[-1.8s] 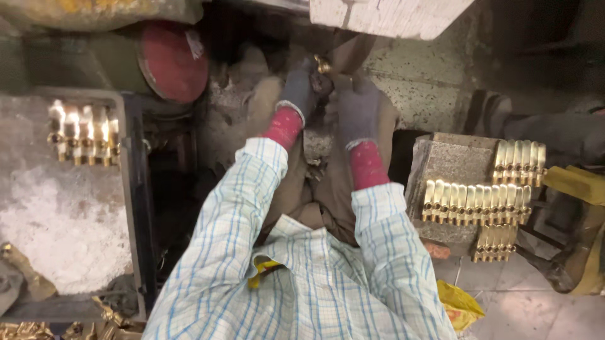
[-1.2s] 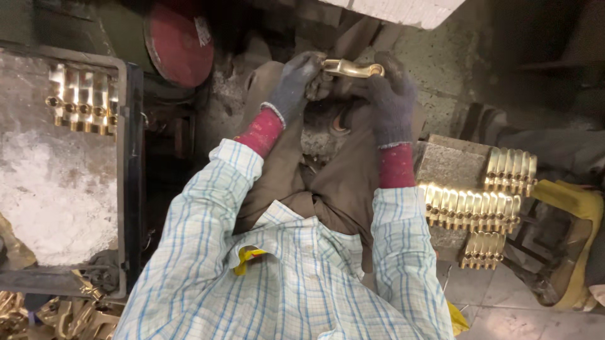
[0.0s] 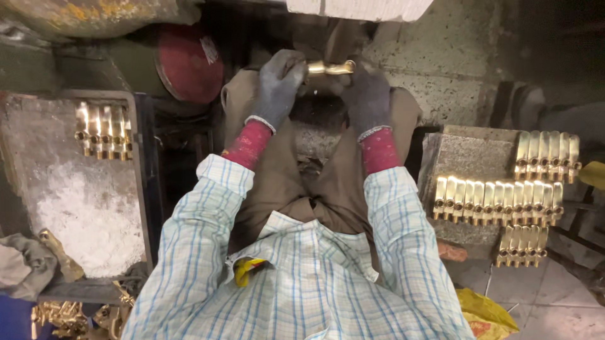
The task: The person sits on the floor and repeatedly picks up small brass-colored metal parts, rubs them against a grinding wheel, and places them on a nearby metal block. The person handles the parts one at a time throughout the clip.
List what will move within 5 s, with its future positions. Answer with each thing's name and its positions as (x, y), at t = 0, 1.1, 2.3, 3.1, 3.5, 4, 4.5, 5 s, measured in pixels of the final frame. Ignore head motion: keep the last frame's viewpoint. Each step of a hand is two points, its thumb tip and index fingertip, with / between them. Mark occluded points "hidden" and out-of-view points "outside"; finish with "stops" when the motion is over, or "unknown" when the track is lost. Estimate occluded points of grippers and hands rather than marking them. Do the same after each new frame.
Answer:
brass tap body: (329, 68) (320, 65) (341, 76) (339, 100) (341, 81) (338, 84) (336, 86) (336, 93)
left hand: (304, 62)/(307, 58) (291, 64)/(292, 71) (326, 62)/(339, 63) (324, 76)/(339, 76) (330, 69)/(343, 71) (328, 64)/(341, 67) (325, 70)/(334, 77) (326, 77)/(338, 81)
right hand: (334, 82)/(349, 67) (323, 81)/(333, 80) (331, 83)/(328, 84) (339, 129)/(344, 105) (341, 115)/(354, 102) (335, 115)/(337, 115) (339, 98)/(333, 100) (323, 127)/(321, 125)

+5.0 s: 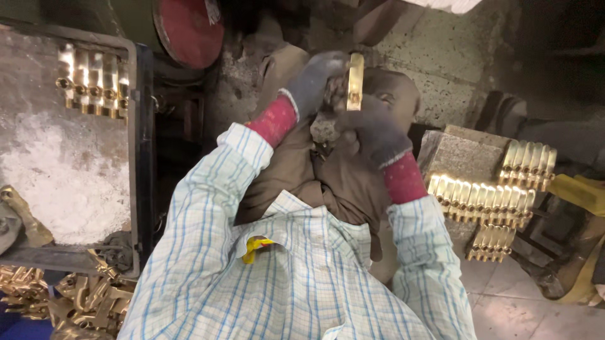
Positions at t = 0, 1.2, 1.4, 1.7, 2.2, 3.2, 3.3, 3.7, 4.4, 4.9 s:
brass tap body: (355, 81) (360, 67) (355, 60) (350, 85) (367, 50) (319, 151) (317, 157) (250, 151) outside (4, 74)
left hand: (347, 63)/(357, 69) (344, 57)/(354, 57) (340, 62)/(348, 63) (320, 78)/(332, 75) (332, 28)/(339, 36) (324, 62)/(339, 78) (326, 62)/(341, 79) (282, 99)/(288, 90) (29, 84)/(18, 80) (20, 67)/(12, 67)
right hand: (338, 115)/(337, 113) (351, 94)/(351, 97) (351, 93)/(351, 97) (357, 119)/(355, 109) (389, 41)/(380, 57) (322, 148)/(315, 132) (322, 149)/(314, 132) (295, 145)/(295, 134) (270, 126)/(271, 114) (408, 127)/(411, 110)

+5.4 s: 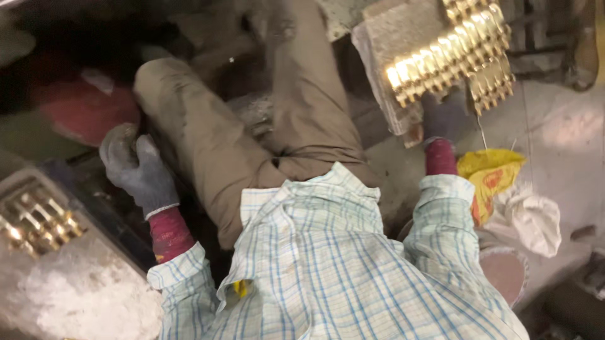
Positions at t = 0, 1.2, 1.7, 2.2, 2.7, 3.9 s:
brass tap body: (461, 22) (461, 22) (461, 22) (461, 22) (461, 22) (432, 10)
reddish-brown polishing compound bar: (414, 132) (302, 68) (252, 29) (440, 132) (445, 136) (445, 136)
left hand: (144, 142)/(133, 129) (202, 106)/(188, 85) (195, 103)/(180, 82) (187, 108)/(177, 91) (180, 108)/(166, 89) (176, 66)/(171, 59)
right hand: (423, 98)/(445, 92) (320, 70)/(305, 33) (265, 23)/outside (429, 123)/(447, 125) (455, 71)/(484, 58) (465, 26)/(485, 3)

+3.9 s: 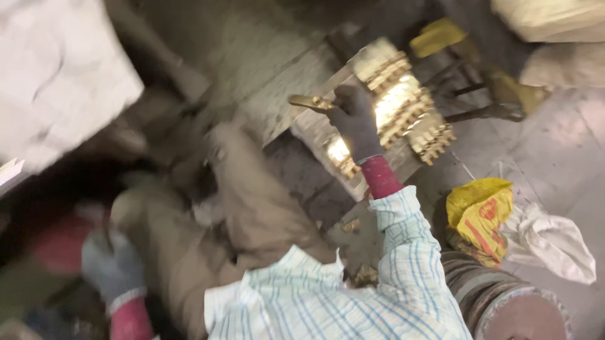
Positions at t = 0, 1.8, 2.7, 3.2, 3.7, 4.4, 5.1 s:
brass tap body: (312, 103) (146, 194) (142, 190) (144, 187) (150, 184) (202, 234) (173, 164)
left hand: (117, 233)/(113, 228) (111, 203)/(127, 200) (121, 244)/(116, 241) (132, 203)/(107, 190) (104, 192)/(121, 193) (168, 222)/(180, 215) (151, 185)/(159, 180)
right hand: (330, 114)/(335, 94) (170, 178)/(169, 182) (166, 174)/(167, 181) (170, 174)/(162, 170) (170, 168)/(172, 172) (208, 249)/(196, 229) (177, 143)/(175, 152)

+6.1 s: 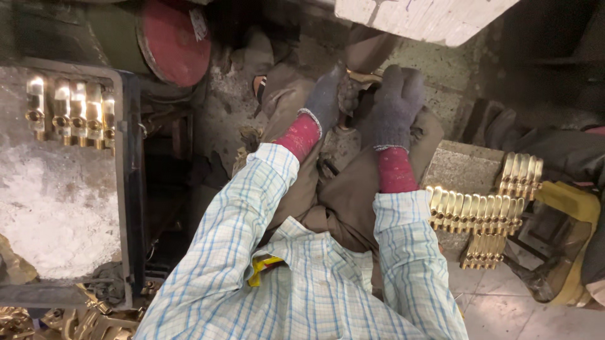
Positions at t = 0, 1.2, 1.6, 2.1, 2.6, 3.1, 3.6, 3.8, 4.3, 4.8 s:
brass tap body: (362, 76) (361, 76) (358, 77) (347, 107) (355, 113) (354, 118) (354, 119) (352, 117) (356, 75) (354, 65)
left hand: (338, 60)/(352, 76) (342, 52)/(358, 60) (341, 58)/(352, 62) (322, 81)/(337, 77) (334, 89)/(350, 83) (343, 88)/(359, 86) (344, 96)/(358, 85) (334, 100)/(348, 86) (328, 57)/(339, 65) (337, 55)/(342, 59)
right hand: (382, 86)/(386, 71) (349, 75)/(350, 79) (347, 71)/(346, 78) (355, 136)/(364, 117) (355, 149)/(362, 131) (345, 151)/(356, 136) (345, 156)/(349, 148) (343, 158)/(344, 158) (364, 89)/(370, 73) (357, 84)/(359, 72)

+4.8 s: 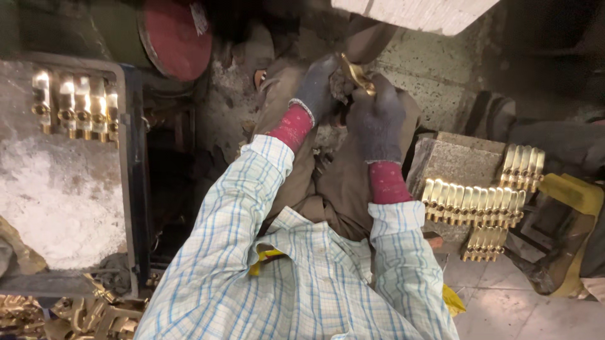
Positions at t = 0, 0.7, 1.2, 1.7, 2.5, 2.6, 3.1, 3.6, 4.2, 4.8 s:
brass tap body: (357, 75) (353, 77) (351, 71) (350, 74) (336, 134) (338, 140) (355, 101) (348, 78) (349, 76) (344, 80)
left hand: (339, 65)/(344, 69) (338, 63)/(340, 73) (336, 57)/(346, 63) (334, 59)/(339, 70) (302, 141)/(308, 120) (302, 149)/(309, 127) (319, 86)/(331, 83) (315, 66)/(325, 66) (316, 56)/(320, 77) (321, 57)/(324, 77)
right hand: (361, 94)/(363, 82) (353, 90)/(356, 79) (359, 94)/(360, 84) (356, 88)/(358, 81) (386, 132)/(363, 125) (386, 134)/(365, 127) (384, 113)/(385, 91) (372, 84)/(375, 68) (374, 78)/(372, 69) (375, 80)/(371, 75)

